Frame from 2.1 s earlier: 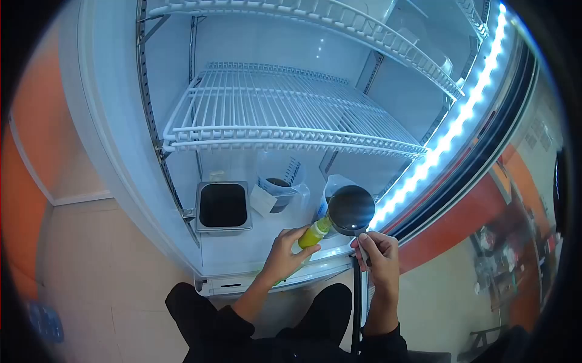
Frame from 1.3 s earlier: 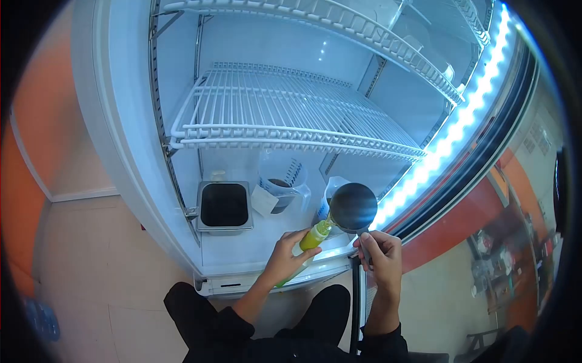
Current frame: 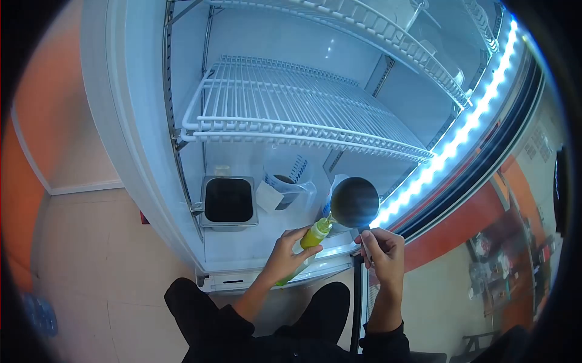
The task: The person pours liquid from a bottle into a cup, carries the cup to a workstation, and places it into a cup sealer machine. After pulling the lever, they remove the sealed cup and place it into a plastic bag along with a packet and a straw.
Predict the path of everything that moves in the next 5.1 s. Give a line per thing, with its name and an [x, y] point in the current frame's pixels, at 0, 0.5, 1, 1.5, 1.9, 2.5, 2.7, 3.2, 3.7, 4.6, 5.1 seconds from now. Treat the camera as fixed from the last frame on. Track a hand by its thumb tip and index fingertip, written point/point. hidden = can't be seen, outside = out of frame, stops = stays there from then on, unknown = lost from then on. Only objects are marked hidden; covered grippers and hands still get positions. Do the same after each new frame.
clear bottle with green neck: [296, 254] [296, 254] [295, 254] [293, 255] [293, 255] [290, 254] [288, 254] [289, 253] [285, 257] [318, 240] hidden
small dark saucepan: [355, 203] [352, 202] [348, 202] [346, 203] [344, 204] [332, 203] [327, 203] [323, 205] [347, 205] [376, 98] outside
right hand: [366, 231]/[359, 243] [363, 231]/[357, 241] [362, 232]/[355, 240] [360, 235]/[354, 240] [357, 238]/[357, 240] [350, 240]/[354, 241] [347, 241]/[353, 241] [346, 243]/[353, 243] [346, 238]/[341, 242] [389, 121]/[375, 141] unknown

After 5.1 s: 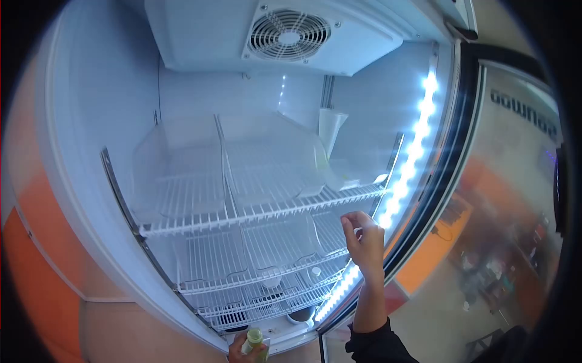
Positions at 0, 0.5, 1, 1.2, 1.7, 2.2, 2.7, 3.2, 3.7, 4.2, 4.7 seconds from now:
clear bottle with green neck: [254, 349] [252, 347] [271, 337] [269, 345] [262, 345] [256, 342] [276, 337] [310, 326] [311, 327] [323, 309] [347, 298]
white bottle cap: [316, 271] [307, 284] [289, 306] [284, 322] [284, 305] [276, 308] [292, 292] [345, 286] [349, 286] [404, 272] [421, 252]
left hand: [263, 343]/[259, 331] [257, 342]/[245, 329] [285, 330]/[272, 313] [285, 339]/[282, 321] [280, 334]/[283, 320] [282, 330]/[274, 312] [294, 326]/[287, 305] [243, 346]/[233, 326] [239, 347]/[233, 335] [227, 346]/[221, 335] [219, 348]/[213, 338]
right hand: [350, 217]/[351, 217] [312, 270]/[319, 260] [293, 314]/[286, 301] [295, 324]/[281, 314] [287, 317]/[281, 297] [265, 308]/[286, 303] [281, 355]/[285, 311] [304, 335]/[320, 306] [307, 332]/[323, 306] [332, 326]/[357, 275] [373, 316]/[358, 273]

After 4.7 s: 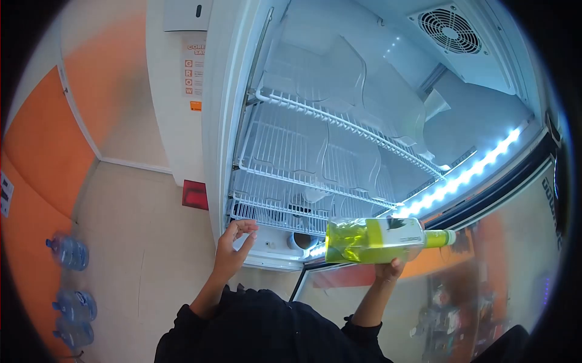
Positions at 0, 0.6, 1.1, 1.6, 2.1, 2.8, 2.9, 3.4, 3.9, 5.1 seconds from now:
clear bottle with green neck: [384, 240] [300, 274] [324, 243] [316, 254] [329, 235] [365, 256] [369, 258] [382, 254] [373, 253] [375, 246]
white bottle cap: [450, 237] [321, 243] [336, 212] [342, 217] [333, 198] [282, 149] stops
clear plastic cup with ice: [315, 192] [315, 192] [315, 192] [315, 192] [315, 192] [315, 192] [315, 192] [323, 200] [306, 233] [293, 234]
left hand: [255, 236]/[253, 224] [316, 246]/[331, 240] [348, 224]/[340, 207] [336, 220]/[346, 199] [345, 196]/[323, 194] [320, 216]/[300, 204] [313, 218]/[300, 198] [328, 212]/[319, 187] [308, 253]/[307, 215] [296, 257]/[296, 218]
right hand: [398, 263]/[398, 225] [303, 289]/[305, 249] [309, 254]/[337, 234] [309, 265]/[329, 237] [319, 248]/[346, 228] [353, 259]/[380, 247] [357, 262]/[384, 250] [370, 264]/[392, 242] [369, 262]/[370, 238] [373, 255]/[366, 233]

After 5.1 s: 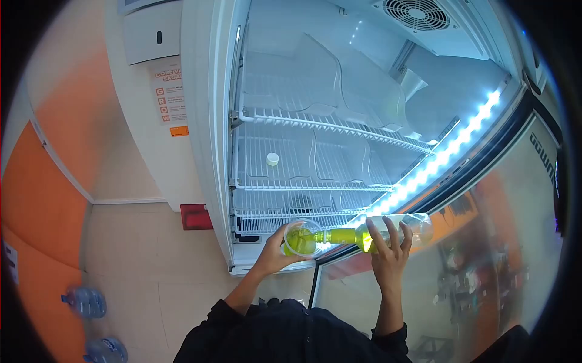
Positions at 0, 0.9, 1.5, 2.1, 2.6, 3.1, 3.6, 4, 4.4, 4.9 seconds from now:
clear bottle with green neck: [382, 233] [399, 215] [339, 249] [287, 245] [307, 243] [322, 242] [308, 263] [280, 246] [273, 245] [273, 245]
clear plastic cup with ice: [302, 240] [306, 239] [317, 232] [257, 258] [265, 254] [280, 255] [284, 256] [266, 252] [268, 246] [302, 315]
left hand: [310, 260]/[302, 224] [310, 260]/[303, 223] [316, 258]/[306, 224] [266, 273]/[250, 256] [272, 268]/[264, 250] [286, 269]/[281, 251] [291, 270]/[283, 252] [274, 266]/[261, 250] [273, 264]/[260, 242] [281, 301]/[295, 240]
right hand: [382, 242]/[370, 223] [396, 224]/[378, 210] [331, 255]/[350, 240] [281, 249]/[294, 243] [306, 251]/[298, 248] [319, 248]/[312, 247] [307, 271]/[315, 258] [272, 249]/[284, 242] [270, 255]/[286, 244] outside

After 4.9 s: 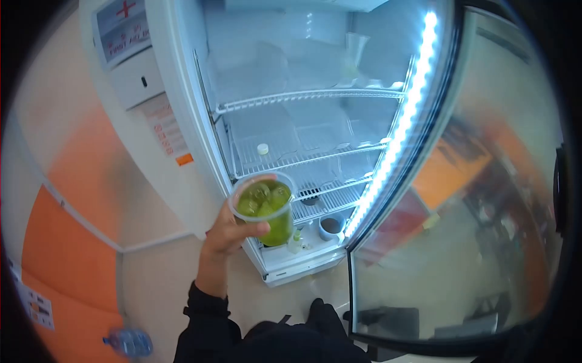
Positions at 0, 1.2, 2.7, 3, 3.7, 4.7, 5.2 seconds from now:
clear plastic cup with ice: [266, 207] outside hidden hidden hidden hidden [553, 212]
left hand: [270, 231]/[274, 180] outside [489, 266]/[485, 268] [511, 235]/[510, 235] [547, 230]/[546, 226] [548, 216]/[547, 216] [548, 220]/[547, 220]
right hand: outside/[398, 362] outside unknown

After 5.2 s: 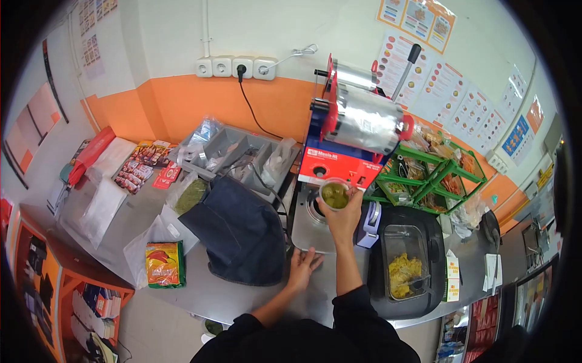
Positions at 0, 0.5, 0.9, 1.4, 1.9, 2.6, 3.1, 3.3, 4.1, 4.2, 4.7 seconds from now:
cup sealer's sliding metal tray: [315, 225] [325, 228] [340, 203] [371, 215] hidden hidden hidden hidden hidden hidden hidden
left hand: [311, 248]/[310, 241] [313, 261]/[302, 248] [316, 220]/[290, 198] [292, 41]/[289, 28] [320, 68]/[322, 58] [327, 77]/[330, 67] [328, 82]/[332, 71] [328, 84]/[332, 73] [339, 91]/[343, 80] [340, 90]/[344, 80] [345, 75]/[350, 62]
right hand: [321, 199]/[349, 192] [336, 245]/[367, 244] [335, 219]/[335, 221] [395, 195]/[392, 192] [366, 162]/[362, 163] [364, 161]/[361, 164] [361, 155]/[358, 159] [359, 153]/[356, 158] [368, 151]/[365, 158] [369, 145]/[366, 152] [417, 59]/[429, 57]

